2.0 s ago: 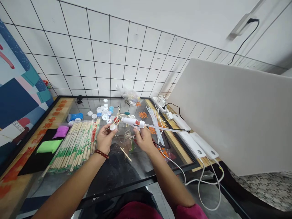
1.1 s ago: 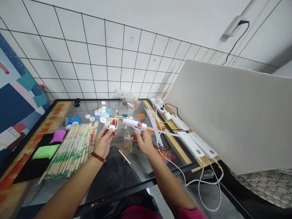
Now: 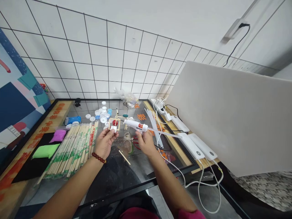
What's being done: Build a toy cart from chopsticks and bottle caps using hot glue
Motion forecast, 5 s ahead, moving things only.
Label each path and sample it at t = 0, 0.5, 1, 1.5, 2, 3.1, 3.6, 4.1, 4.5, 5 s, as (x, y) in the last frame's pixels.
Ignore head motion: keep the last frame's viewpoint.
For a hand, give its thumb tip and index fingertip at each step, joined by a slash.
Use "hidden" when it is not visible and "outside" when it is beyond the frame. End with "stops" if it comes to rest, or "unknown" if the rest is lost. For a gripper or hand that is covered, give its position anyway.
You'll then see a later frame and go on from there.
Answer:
white hot glue gun: (136, 125) (136, 125) (138, 125) (137, 126) (138, 125) (149, 113) (147, 116) stops
chopstick frame with white bottle-cap wheel: (115, 125) (115, 125) (115, 124) (114, 124) (115, 124) (113, 124) (115, 125) (116, 124) (118, 126) (119, 129)
left hand: (115, 130)/(112, 128) (116, 130)/(113, 129) (114, 129)/(112, 128) (114, 129)/(111, 128) (116, 130)/(113, 128) (114, 129)/(112, 126) (114, 129)/(111, 127) (114, 129)/(112, 126) (115, 130)/(116, 128) (117, 132)/(120, 132)
right hand: (137, 132)/(136, 126) (136, 132)/(135, 127) (138, 132)/(136, 126) (137, 133)/(135, 128) (138, 132)/(136, 128) (144, 118)/(144, 115) (145, 120)/(146, 117) (145, 123)/(147, 118) (143, 124)/(142, 123) (124, 137)/(120, 130)

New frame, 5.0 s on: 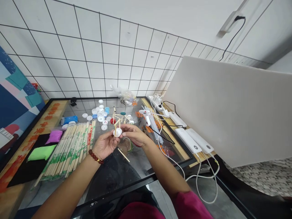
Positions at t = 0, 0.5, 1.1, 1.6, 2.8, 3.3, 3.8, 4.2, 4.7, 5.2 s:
chopstick frame with white bottle-cap wheel: (117, 128) (119, 125) (120, 124) (117, 125) (122, 133) (120, 135) (120, 135) (120, 136) (116, 130) (117, 128)
left hand: (115, 131)/(118, 130) (116, 133)/(116, 130) (119, 131)/(118, 127) (117, 130)/(116, 127) (120, 133)/(120, 130) (120, 131)/(119, 133) (119, 131)/(118, 133) (118, 130)/(117, 133) (111, 127)/(110, 128) (114, 130)/(112, 129)
right hand: (122, 135)/(118, 128) (119, 132)/(122, 126) (118, 132)/(123, 129) (121, 131)/(121, 129) (125, 130)/(126, 130) (123, 132)/(124, 132) (123, 132)/(123, 132) (122, 131)/(122, 132) (119, 136)/(120, 132) (121, 130)/(122, 130)

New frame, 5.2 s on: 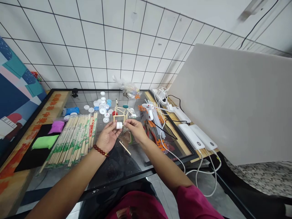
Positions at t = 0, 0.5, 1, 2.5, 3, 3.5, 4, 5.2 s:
chopstick frame with white bottle-cap wheel: (119, 120) (120, 119) (119, 119) (118, 123) (120, 120) (119, 119) (115, 116) (121, 121)
short chopstick piece: (125, 148) (125, 148) (125, 148) (125, 148) (125, 148) (125, 148) (123, 145) (131, 119)
right hand: (123, 124)/(123, 123) (124, 122)/(125, 123) (122, 125)/(121, 124) (122, 127)/(121, 127) (123, 125)/(124, 126) (124, 124)/(124, 124) (126, 144)/(127, 146) (133, 120)/(132, 120)

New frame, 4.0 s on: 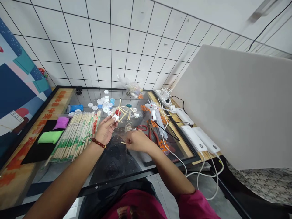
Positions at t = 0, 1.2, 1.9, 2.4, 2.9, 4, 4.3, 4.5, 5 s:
chopstick frame with white bottle-cap wheel: (119, 114) (124, 120) (125, 121) (126, 121) (126, 121) (124, 120) (126, 121) (127, 121) (124, 119)
short chopstick piece: (125, 144) (135, 118) (132, 121) (138, 120) (133, 120) (134, 121) (135, 121) (136, 121) (147, 115)
left hand: (116, 118)/(114, 116) (122, 123)/(120, 119) (126, 127)/(122, 122) (126, 127)/(122, 122) (127, 127)/(123, 122) (124, 125)/(119, 120) (125, 126)/(122, 120) (126, 126)/(123, 121) (121, 122)/(119, 119)
right hand: (128, 143)/(129, 145) (136, 119)/(135, 119) (131, 123)/(133, 127) (138, 120)/(142, 122) (131, 123)/(134, 128) (136, 124)/(136, 127) (136, 122)/(138, 123) (138, 121)/(140, 122) (153, 113)/(152, 117)

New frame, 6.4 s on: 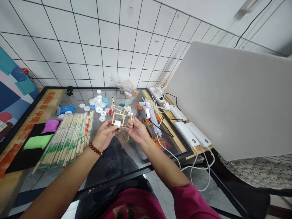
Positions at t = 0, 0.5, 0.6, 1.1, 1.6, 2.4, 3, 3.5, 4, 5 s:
chopstick frame with white bottle-cap wheel: (118, 120) (119, 120) (119, 120) (118, 120) (117, 120) (114, 117) (112, 117) (112, 117) (113, 118) (115, 118)
short chopstick piece: (130, 116) (128, 118) (127, 118) (126, 118) (126, 118) (136, 114) (135, 112) (134, 112) (135, 120) (138, 120)
left hand: (118, 126)/(115, 122) (119, 126)/(116, 123) (119, 126)/(116, 122) (119, 126)/(115, 123) (119, 127)/(116, 123) (115, 123)/(112, 120) (113, 122)/(111, 120) (113, 122)/(111, 120) (114, 123)/(111, 121) (112, 120)/(109, 118)

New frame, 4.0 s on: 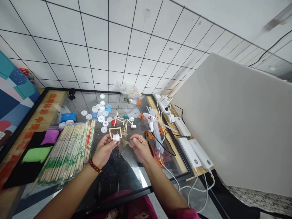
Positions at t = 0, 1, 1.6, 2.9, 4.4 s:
chopstick frame with white bottle-cap wheel: (116, 134) (118, 135) (122, 140) (120, 135) hidden
short chopstick piece: (139, 139) (142, 139) (137, 141) (132, 142) (130, 153)
left hand: (117, 140)/(114, 136) (114, 139)/(112, 133) (118, 142)/(117, 135) (116, 138)/(120, 139) unknown
right hand: (133, 139)/(131, 139) (135, 135)/(134, 133) (128, 137)/(127, 138) (121, 142)/(119, 139) (123, 148)/(120, 144)

